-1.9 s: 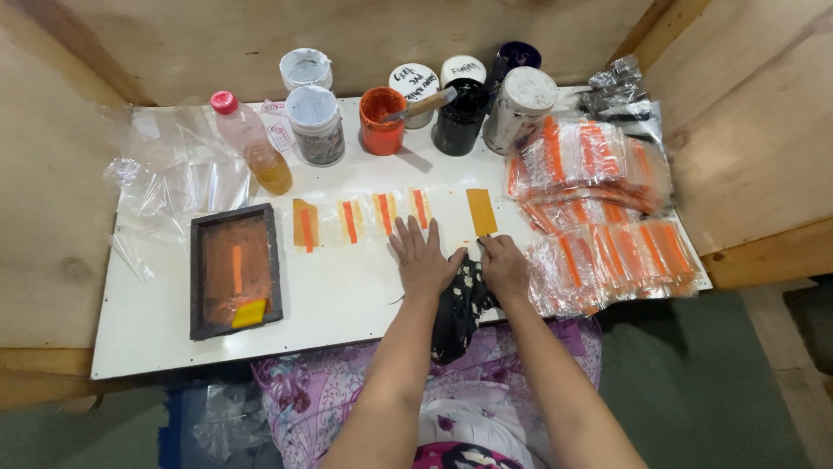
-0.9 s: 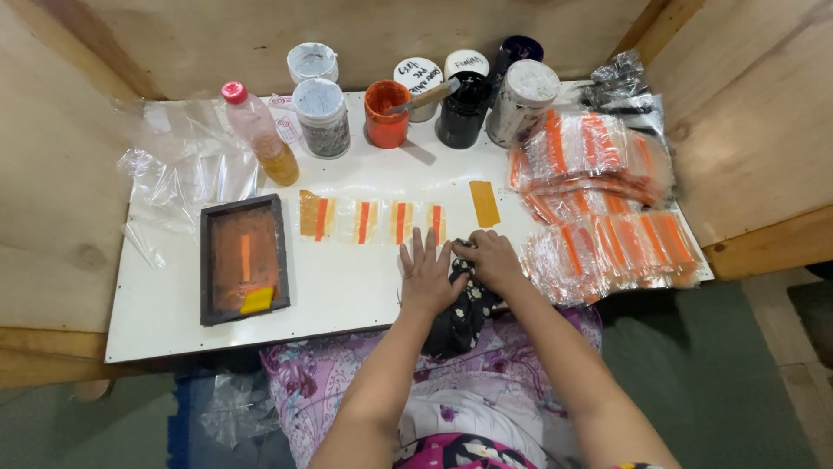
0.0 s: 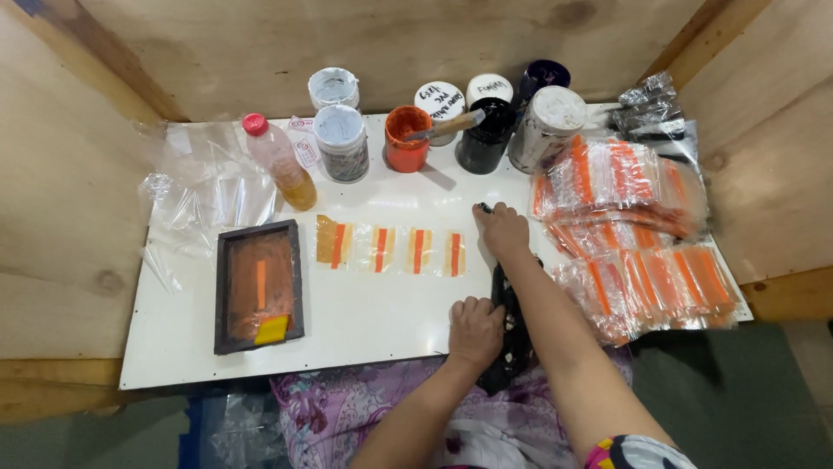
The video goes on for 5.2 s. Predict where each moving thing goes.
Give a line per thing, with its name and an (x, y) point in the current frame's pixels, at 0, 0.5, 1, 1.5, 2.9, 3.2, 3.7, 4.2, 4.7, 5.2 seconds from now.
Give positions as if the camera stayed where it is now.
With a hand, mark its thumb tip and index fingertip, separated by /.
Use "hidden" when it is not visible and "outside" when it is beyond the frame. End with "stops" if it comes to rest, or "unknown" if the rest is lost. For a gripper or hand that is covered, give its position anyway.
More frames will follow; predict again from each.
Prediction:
black floral cloth rag: (509, 326) (498, 341) (501, 344) (501, 343) (502, 342) (501, 341) (500, 337) (498, 342) (494, 349) (495, 351)
left hand: (495, 316)/(500, 316) (489, 319)/(466, 281) (494, 322)/(468, 281) (496, 322)/(469, 281) (494, 320)/(468, 283) (494, 321)/(468, 284) (494, 320)/(470, 284) (488, 319)/(464, 276) (491, 320)/(465, 282) (491, 322)/(465, 284)
right hand: (492, 221)/(476, 212) (497, 268)/(482, 262) (484, 274)/(469, 269) (477, 274)/(469, 276) (488, 257)/(468, 256) (491, 252)/(467, 249) (495, 244)/(482, 224) (481, 247)/(473, 235) (456, 274)/(449, 270) (463, 298)/(450, 286)

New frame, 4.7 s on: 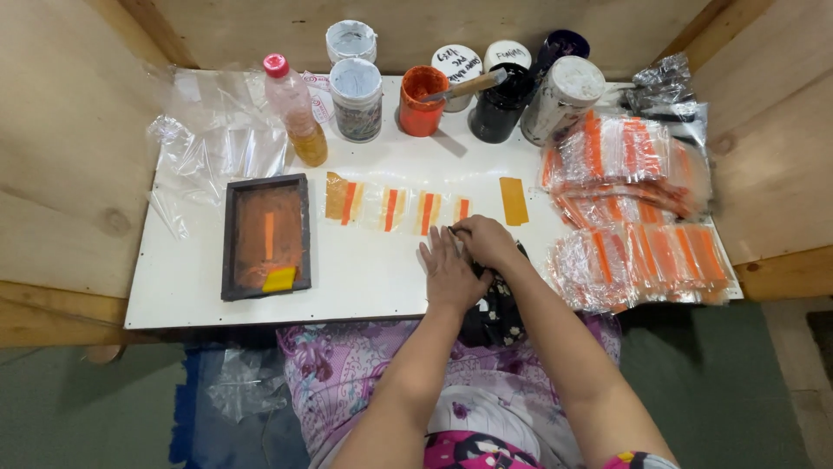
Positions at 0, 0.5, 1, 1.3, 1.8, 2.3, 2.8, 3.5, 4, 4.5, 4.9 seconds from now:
right hand: (459, 232)/(452, 229) (464, 255)/(452, 244) (467, 245)/(458, 231) (468, 221)/(461, 217) (474, 191)/(463, 182) (459, 241)/(450, 237) (461, 237)/(453, 231) (493, 232)/(479, 225) (484, 238)/(472, 231) (492, 219)/(476, 206) (498, 217)/(492, 201)

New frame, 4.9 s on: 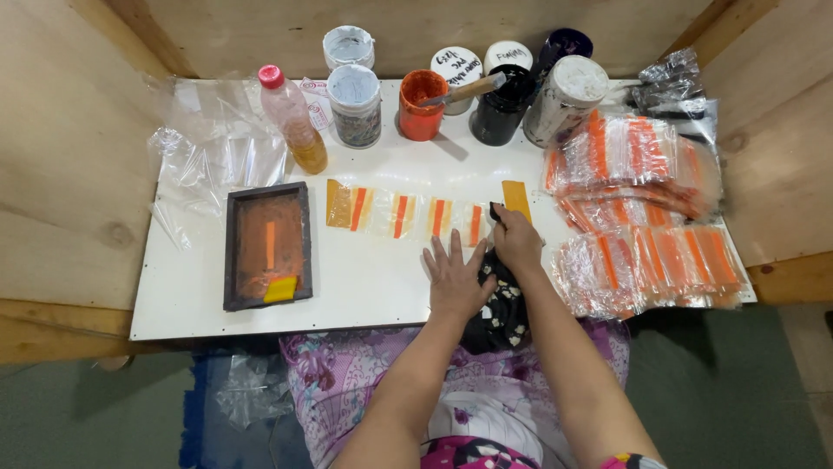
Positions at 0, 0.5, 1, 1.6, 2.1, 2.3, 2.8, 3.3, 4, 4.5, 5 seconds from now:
black floral cloth rag: (497, 305) (479, 312) (482, 310) (478, 314) (479, 307) (479, 304) (477, 305) (470, 310) (470, 300) stops
left hand: (495, 283)/(483, 242) (469, 287)/(452, 244) (472, 282)/(453, 245) (471, 281)/(451, 242) (472, 278)/(451, 244) (472, 279)/(451, 244) (471, 281)/(451, 244) (469, 281)/(451, 247) (462, 268)/(445, 246) (463, 256)/(447, 225) (468, 263)/(453, 224)
right hand: (501, 222)/(495, 206) (465, 245)/(464, 229) (458, 234)/(448, 232) (462, 238)/(443, 239) (472, 224)/(444, 210) (478, 233)/(448, 200) (462, 220)/(448, 205) (438, 226)/(427, 212) (487, 233)/(481, 223) (478, 245)/(474, 235) (471, 242)/(471, 232)

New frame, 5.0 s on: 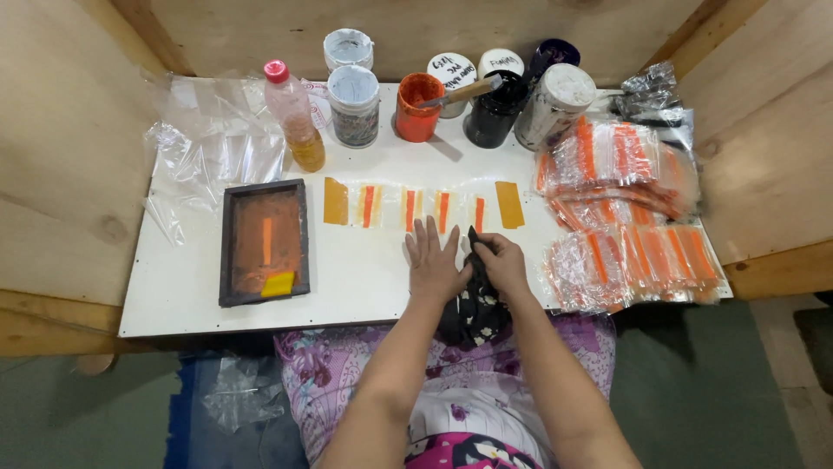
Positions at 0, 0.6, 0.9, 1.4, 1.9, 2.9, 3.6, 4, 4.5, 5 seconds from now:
left hand: (472, 266)/(456, 229) (448, 257)/(451, 240) (453, 258)/(458, 241) (453, 249)/(444, 238) (457, 243)/(456, 241) (441, 238)/(446, 233) (462, 254)/(464, 252) (462, 251)/(465, 250) (466, 255)/(468, 253) (479, 272)/(461, 242)
right hand: (474, 246)/(474, 236) (450, 247)/(450, 240) (465, 233)/(459, 238) (464, 248)/(459, 233) (458, 246)/(464, 225) (463, 245)/(459, 239) (479, 231)/(475, 238) (468, 238)/(473, 228) (485, 230)/(484, 236) (489, 233)/(488, 215)

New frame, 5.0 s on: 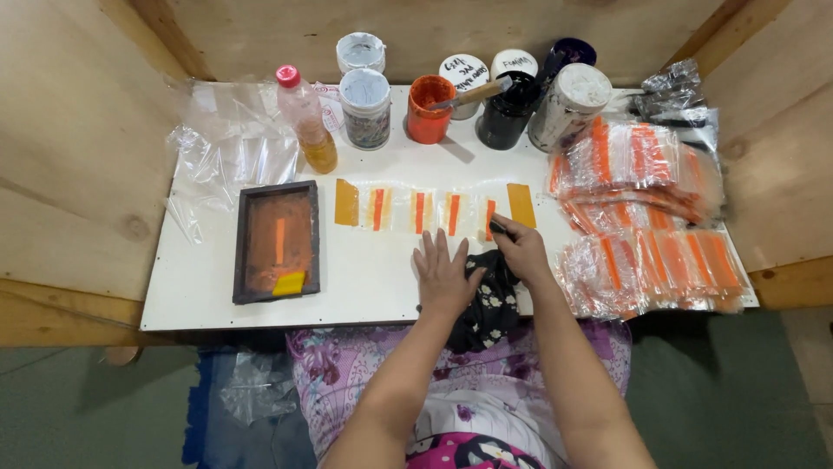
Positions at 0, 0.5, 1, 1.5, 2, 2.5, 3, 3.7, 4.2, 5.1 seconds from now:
left hand: (483, 272)/(465, 242) (457, 254)/(455, 243) (465, 255)/(462, 254) (474, 259)/(458, 239) (459, 246)/(460, 242) (454, 235)/(456, 228) (466, 247)/(466, 243) (471, 240)/(470, 238) (466, 258)/(461, 254) (490, 268)/(466, 238)
right hand: (494, 233)/(494, 215) (463, 256)/(465, 256) (473, 237)/(475, 249) (481, 242)/(487, 224) (464, 252)/(461, 230) (465, 265)/(463, 245) (488, 242)/(482, 242) (478, 248)/(476, 250) (492, 226)/(493, 216) (483, 227)/(464, 221)

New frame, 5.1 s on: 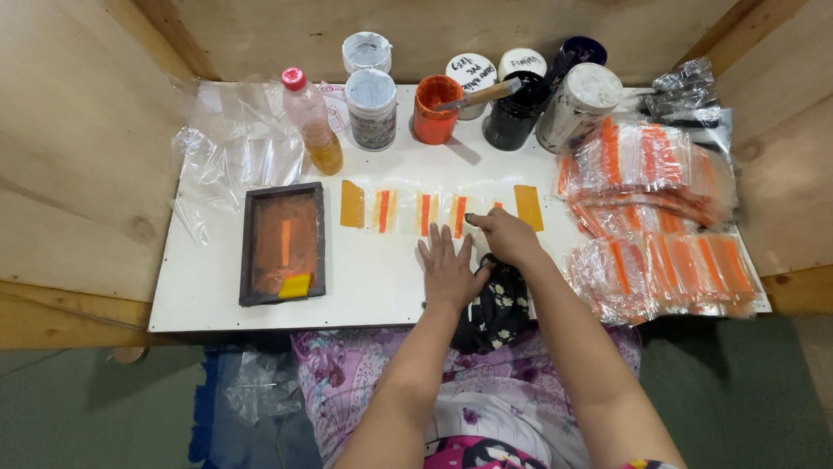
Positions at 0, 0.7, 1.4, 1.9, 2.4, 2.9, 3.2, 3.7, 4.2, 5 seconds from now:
right hand: (487, 226)/(468, 220) (475, 259)/(447, 234) (470, 231)/(450, 211) (477, 194)/(467, 181) (483, 229)/(486, 223) (485, 233)/(485, 226) (492, 229)/(486, 222) (495, 239)/(472, 233) (485, 241)/(464, 235) (494, 230)/(467, 225)

